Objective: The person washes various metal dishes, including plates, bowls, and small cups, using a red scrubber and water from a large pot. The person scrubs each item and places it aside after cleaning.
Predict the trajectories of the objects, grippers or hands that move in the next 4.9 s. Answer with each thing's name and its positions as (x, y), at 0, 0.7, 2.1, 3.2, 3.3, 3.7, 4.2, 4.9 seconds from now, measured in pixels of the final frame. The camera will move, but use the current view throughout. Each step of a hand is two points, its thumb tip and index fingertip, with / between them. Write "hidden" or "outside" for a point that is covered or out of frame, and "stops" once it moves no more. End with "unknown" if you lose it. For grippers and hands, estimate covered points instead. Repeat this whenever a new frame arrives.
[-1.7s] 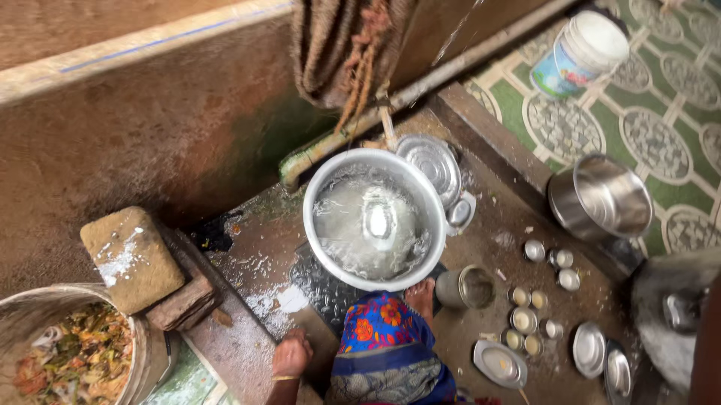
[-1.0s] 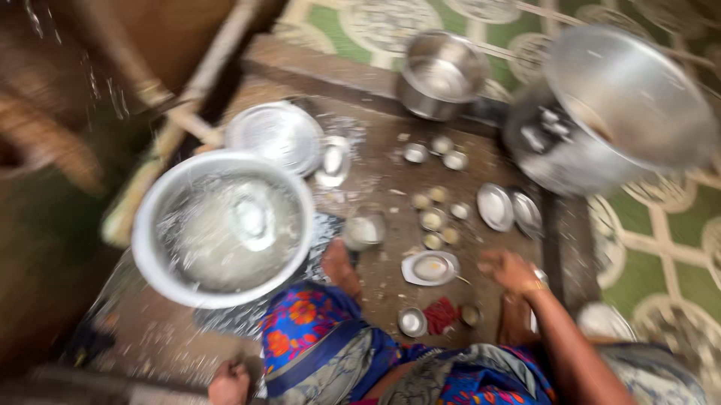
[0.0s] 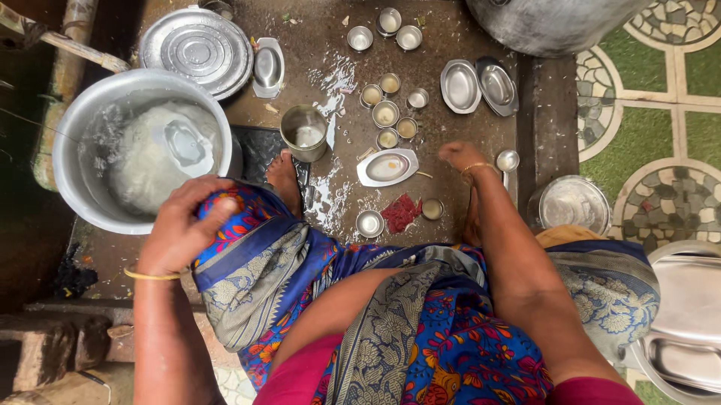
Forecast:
oval steel plate with flat end tabs: (388, 168) (388, 168) (388, 168) (399, 115) (403, 102) (514, 76) (501, 135) (383, 114)
small steel ladle: (507, 174) (507, 174) (439, 146) (442, 161) stops
left hand: (232, 207)/(227, 186) (267, 223)/(261, 217) (332, 265)/(372, 239) (313, 223)/(326, 224) (309, 222)/(320, 220) (290, 310)/(303, 294) (254, 311)/(257, 265) (321, 184)/(289, 106)
right hand: (438, 155)/(439, 153) (410, 198)/(412, 194) (444, 155)/(447, 153) (404, 116)/(402, 112) (414, 94)/(414, 82) (545, 56)/(559, 50) (525, 116)/(530, 92) (417, 93)/(412, 84)

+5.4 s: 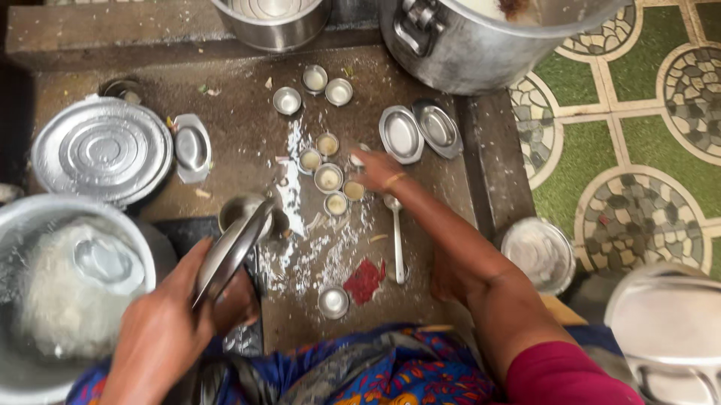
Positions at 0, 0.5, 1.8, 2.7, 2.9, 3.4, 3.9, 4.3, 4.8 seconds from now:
oval steel plate with flat end tabs: (233, 253) (217, 242) (148, 261) (153, 269) (144, 284) (145, 292) (166, 260) (167, 250) (187, 207)
small shallow steel cup: (333, 301) (333, 301) (344, 307) (356, 233) stops
red scrubber: (364, 280) (364, 280) (364, 280) (378, 273) (389, 241) (485, 121) (513, 108) (515, 120) (536, 223)
left hand: (212, 300)/(202, 244) (186, 287)/(187, 239) (182, 259)/(163, 224) (186, 259)/(171, 226) (187, 253)/(171, 216) (185, 243)/(171, 206) (186, 238)/(171, 204) (179, 236)/(165, 208) (169, 209)/(166, 204)
right hand: (354, 181)/(350, 150) (422, 158)/(419, 156) (368, 313)/(356, 302) (374, 263)/(370, 263) (393, 218)/(384, 217) (470, 96)/(477, 97) (501, 92)/(506, 109) (510, 117)/(508, 85) (512, 227)/(517, 221)

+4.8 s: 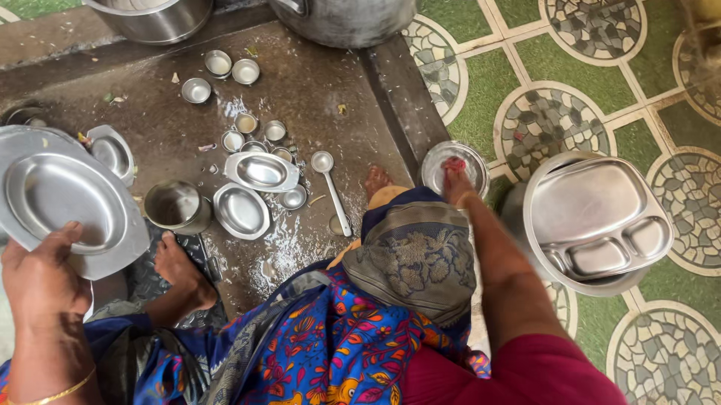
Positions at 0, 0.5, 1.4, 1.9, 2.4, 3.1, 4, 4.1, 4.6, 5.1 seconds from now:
oval steel plate with flat end tabs: (65, 202) (156, 166) (236, 173) (218, 173) (210, 161) (279, 192) (250, 175) (255, 159) (253, 136) (251, 148)
red scrubber: (453, 168) (445, 183) (219, 181) (217, 139) (223, 228) (245, 134) (284, 132) (296, 109) (215, 206) (205, 193)
left hand: (75, 227)/(71, 223) (157, 189)/(146, 167) (237, 202)/(226, 138) (240, 186)/(180, 134) (166, 169)/(191, 151) (269, 207)/(256, 154) (190, 173)/(221, 163) (212, 179)/(222, 174) (179, 156)/(218, 156) (184, 170)/(222, 172)
right hand: (442, 181)/(447, 175) (441, 185)/(443, 192) (234, 200)/(217, 175) (236, 148)/(223, 126) (241, 235)/(209, 227) (251, 136)/(250, 128) (290, 170)/(270, 134) (285, 144)/(278, 110) (208, 212)/(203, 194) (206, 191)/(207, 173)

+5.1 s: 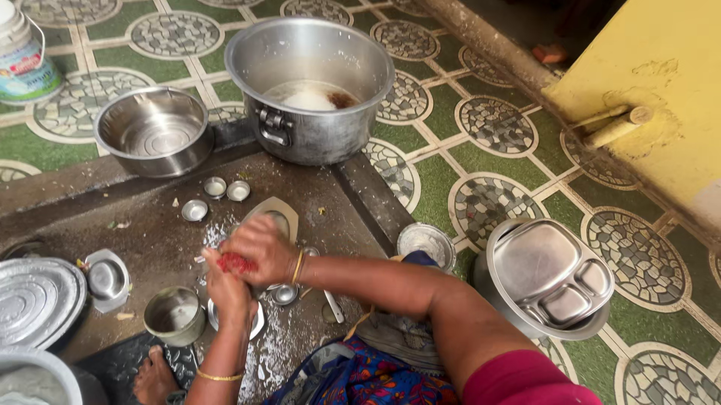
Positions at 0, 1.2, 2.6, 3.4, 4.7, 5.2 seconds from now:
oval steel plate with flat end tabs: (268, 227) (266, 238) (263, 244) (272, 256) (329, 332) (313, 328)
oval steel bowl: (250, 318) (250, 318) (250, 318) (250, 318) (250, 318) (253, 296)
red scrubber: (235, 263) (300, 229) (276, 204) (277, 275) (355, 331) (352, 327)
left hand: (214, 249)/(243, 250) (222, 251)/(240, 246) (216, 243)/(240, 245) (236, 244)/(259, 240) (304, 345)/(300, 340) (283, 318)/(281, 320)
right hand: (234, 263)/(236, 248) (301, 234)/(292, 230) (272, 208)/(272, 198) (278, 275)/(266, 265) (329, 329)/(342, 337) (329, 330)/(340, 330)

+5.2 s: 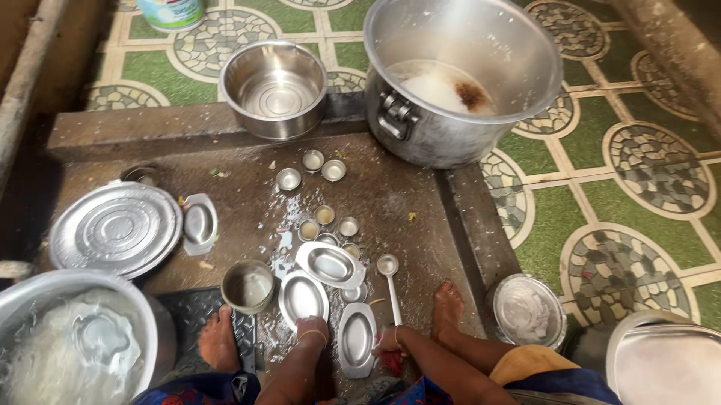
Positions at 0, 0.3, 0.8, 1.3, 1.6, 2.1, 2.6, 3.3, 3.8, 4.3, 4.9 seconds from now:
oval steel bowl: (303, 301) (306, 316) (332, 316) (364, 339) (346, 330) (318, 312) (360, 350) (360, 334) (322, 287) (364, 352) (380, 341)
red scrubber: (391, 360) (383, 348) (378, 277) (375, 261) (350, 298) (366, 303) (380, 247) (395, 229) (332, 303) (368, 271) (426, 321)
left hand: (324, 324)/(321, 324) (334, 338)/(327, 333) (323, 289)/(323, 290) (342, 325)/(356, 292) (344, 315)/(350, 280) (309, 282)/(335, 267) (335, 295)/(373, 286) (319, 286)/(355, 271) (285, 261)/(313, 245) (351, 281)/(362, 286) (358, 342)/(377, 318)
right hand: (367, 355)/(377, 359) (359, 338)/(369, 347) (392, 258)/(375, 260) (370, 260)/(370, 252) (350, 298)/(350, 296) (360, 304)/(365, 289) (373, 246)/(369, 241) (383, 231)/(379, 228) (335, 305)/(335, 299) (360, 280)/(361, 270) (418, 274)/(409, 279)

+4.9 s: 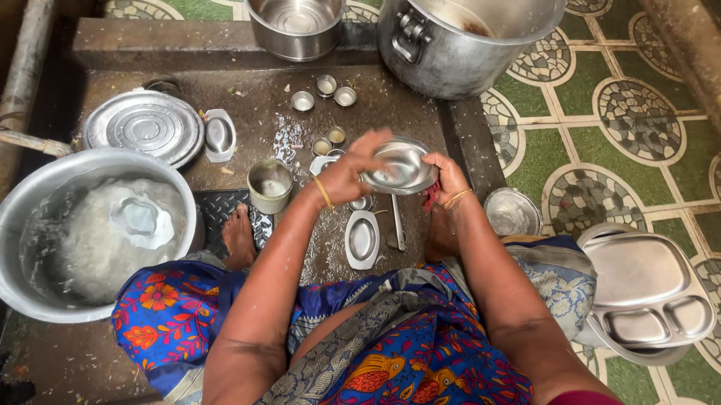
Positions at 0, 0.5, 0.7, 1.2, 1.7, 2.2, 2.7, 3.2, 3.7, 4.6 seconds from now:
oval steel bowl: (399, 166) (376, 170) (374, 163) (380, 158) (370, 156) (377, 162) (389, 142) (378, 163) (375, 155) (386, 163)
red scrubber: (431, 196) (432, 154) (398, 134) (379, 143) (382, 168) (376, 136) (369, 123) (378, 163) (369, 147) (396, 141)
left hand: (376, 194)/(393, 173) (357, 181)/(364, 155) (359, 178)/(361, 137) (362, 179)/(370, 132) (355, 170)/(358, 132) (375, 182)/(388, 146) (357, 143)/(365, 130) (364, 169)/(368, 142) (368, 159)/(366, 136) (367, 173)/(373, 134)
right hand: (428, 154)/(419, 161) (445, 132)/(433, 138) (402, 149)/(396, 125) (388, 151)/(388, 131) (387, 172)/(377, 164) (386, 140)/(379, 135) (369, 141)/(368, 125) (379, 180)/(377, 172) (379, 161)/(378, 135) (402, 149)/(402, 134)

